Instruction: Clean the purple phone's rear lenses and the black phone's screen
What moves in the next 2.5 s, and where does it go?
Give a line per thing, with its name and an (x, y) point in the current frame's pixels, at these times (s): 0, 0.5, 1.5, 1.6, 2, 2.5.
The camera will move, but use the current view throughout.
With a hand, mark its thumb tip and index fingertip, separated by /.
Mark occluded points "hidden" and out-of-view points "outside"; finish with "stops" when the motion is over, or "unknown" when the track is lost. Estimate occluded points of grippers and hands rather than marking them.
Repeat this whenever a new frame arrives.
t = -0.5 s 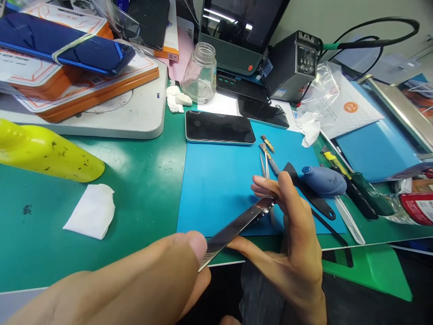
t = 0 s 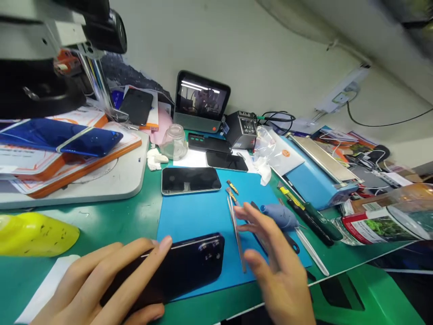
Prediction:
purple phone: (184, 283) (176, 277) (171, 280) (171, 282) (168, 273) (165, 268)
yellow squeeze bottle: (35, 235) (35, 235) (18, 229) (50, 190) (279, 252) (268, 308)
right hand: (242, 251)/(245, 207) (283, 237)/(269, 228) (11, 233)/(10, 216) (52, 187)/(46, 175) (271, 259)/(277, 212) (246, 306)/(247, 267)

